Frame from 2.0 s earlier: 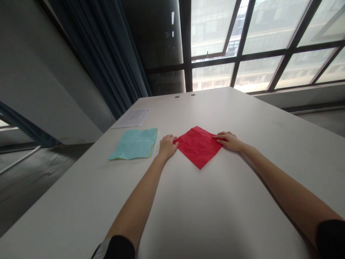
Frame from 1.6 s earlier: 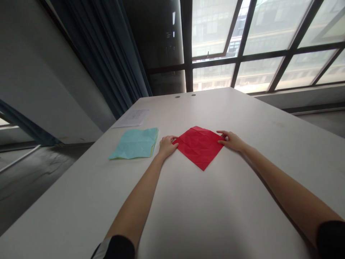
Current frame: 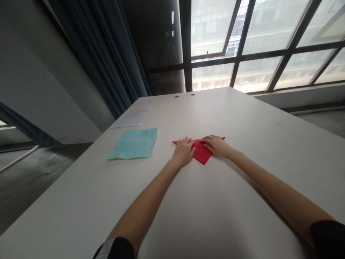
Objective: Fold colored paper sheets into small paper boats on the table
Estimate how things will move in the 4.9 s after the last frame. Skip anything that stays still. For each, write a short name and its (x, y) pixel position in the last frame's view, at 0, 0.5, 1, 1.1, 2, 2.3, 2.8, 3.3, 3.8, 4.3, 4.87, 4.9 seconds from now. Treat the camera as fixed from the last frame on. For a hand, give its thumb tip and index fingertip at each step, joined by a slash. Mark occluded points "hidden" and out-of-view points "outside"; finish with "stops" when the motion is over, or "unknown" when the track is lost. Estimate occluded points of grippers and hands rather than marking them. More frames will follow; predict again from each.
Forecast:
red paper sheet: (201, 148) (200, 147) (199, 148) (199, 148) (198, 147) (200, 141) (198, 142) (201, 140) (201, 142) (200, 140) (201, 149) (201, 149)
right hand: (205, 145)/(200, 143) (203, 151)/(202, 139) (212, 147)/(209, 136) (215, 147)/(210, 137) (212, 139)/(210, 141) (216, 135)/(216, 123) (213, 143)/(210, 139) (213, 142)/(214, 144) (220, 139)/(219, 132) (222, 139)/(218, 132) (225, 138)/(218, 139) (225, 138)/(218, 139)

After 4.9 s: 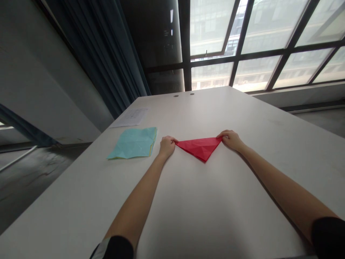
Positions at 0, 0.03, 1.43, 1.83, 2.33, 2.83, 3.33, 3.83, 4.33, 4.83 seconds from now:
red paper sheet: (201, 147) (201, 147) (193, 145) (194, 145) (196, 145) (199, 135) (197, 138) (196, 138) (198, 142) (199, 143)
left hand: (173, 142)/(178, 142) (173, 142)/(178, 142) (190, 151)/(186, 138) unknown
right hand: (224, 137)/(217, 138) (224, 137)/(217, 138) (210, 149)/(207, 136) (209, 147)/(204, 138) (210, 138)/(208, 140) (218, 128)/(217, 130) (215, 133)/(218, 123) (212, 135)/(210, 132) (212, 138)/(209, 132) (212, 135)/(210, 133)

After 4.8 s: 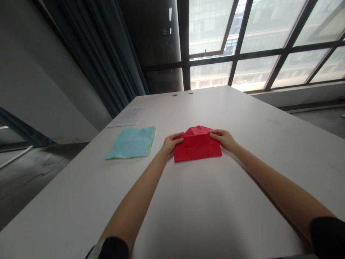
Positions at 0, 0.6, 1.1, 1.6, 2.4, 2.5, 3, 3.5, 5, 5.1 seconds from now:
red paper sheet: (197, 143) (197, 143) (196, 145) (197, 149) (200, 145) (201, 145) (199, 139) (198, 138) (204, 141) (204, 141)
left hand: (184, 139)/(184, 133) (186, 141)/(186, 134) (186, 142)/(187, 135) (186, 144)/(190, 135) (184, 145)/(186, 133) (184, 146)/(186, 135) (183, 144)/(185, 140) (178, 137)/(180, 130) (186, 138)/(187, 138) (186, 138)/(187, 136)
right hand: (211, 135)/(209, 133) (209, 135)/(208, 134) (204, 142)/(202, 142) (208, 145)/(205, 147) (206, 141)/(202, 142) (207, 140)/(203, 141) (209, 137)/(205, 138) (210, 134)/(207, 135) (210, 131)/(208, 132) (210, 131)/(208, 131)

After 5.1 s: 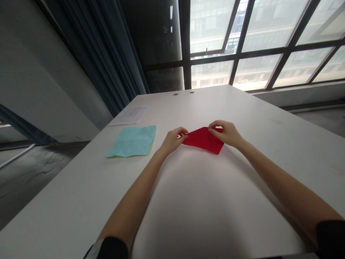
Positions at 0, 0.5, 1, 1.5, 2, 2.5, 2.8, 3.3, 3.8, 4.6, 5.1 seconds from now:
red paper sheet: (205, 140) (203, 142) (203, 137) (203, 140) (203, 142) (202, 144) (200, 140) (204, 141) (206, 148) (203, 138) (203, 134)
left hand: (187, 136)/(188, 134) (192, 137)/(193, 137) (186, 133)/(188, 132) (195, 136)/(198, 134) (205, 142)/(202, 136) (196, 137)/(198, 135) (200, 145)/(198, 142) (196, 148)/(200, 143) (198, 149)/(200, 148) (198, 142)/(198, 142) (201, 139)/(201, 139)
right hand: (211, 129)/(209, 130) (209, 132)/(207, 132) (210, 129)/(209, 129) (209, 130)/(207, 129) (203, 134)/(202, 132) (206, 136)/(201, 133) (207, 137)/(204, 137) (209, 137)/(206, 136) (206, 137)/(207, 134) (205, 130)/(205, 129) (207, 126)/(208, 126)

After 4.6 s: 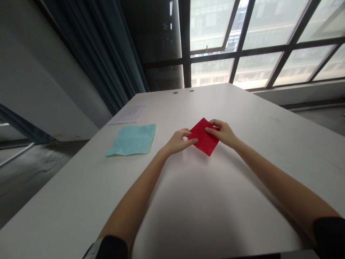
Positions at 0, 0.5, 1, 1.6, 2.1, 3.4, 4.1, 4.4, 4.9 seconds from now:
red paper sheet: (204, 137) (204, 133) (203, 129) (201, 129) (200, 131) (202, 135) (201, 135) (200, 136) (203, 142)
left hand: (198, 140)/(199, 140) (202, 138)/(202, 137) (197, 136)/(195, 135) (189, 137)/(192, 135) (195, 135)/(195, 131) (199, 139)/(196, 133) (199, 136)/(199, 134) (197, 136)/(198, 133) (194, 140)/(192, 132)
right hand: (206, 129)/(206, 127) (208, 124)/(209, 125) (209, 128)/(209, 124) (212, 125)/(209, 128) (210, 126)/(209, 132) (210, 123)/(208, 132) (204, 133)/(204, 124) stops

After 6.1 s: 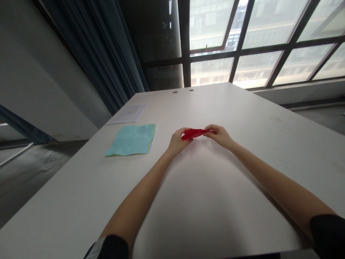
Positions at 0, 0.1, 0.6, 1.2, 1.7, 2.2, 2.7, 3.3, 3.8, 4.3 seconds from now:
red paper sheet: (195, 134) (195, 134) (194, 131) (201, 134) (202, 131) (201, 133) (197, 136) (198, 143) stops
left hand: (192, 140)/(193, 131) (190, 140)/(192, 132) (187, 138)/(190, 134) (195, 141)/(194, 138) (188, 135)/(192, 136) (189, 133)/(193, 133) (187, 135)/(184, 130) (189, 143)/(190, 137) (188, 145)/(191, 146) (200, 150)/(195, 147)
right hand: (204, 134)/(204, 132) (204, 134)/(205, 132) (205, 134)/(206, 124) (201, 140)/(201, 139) (205, 136)/(202, 132) (203, 135)/(201, 132) (203, 135)/(202, 130) (205, 142)/(202, 135) (210, 142)/(203, 143) (201, 149)/(199, 142)

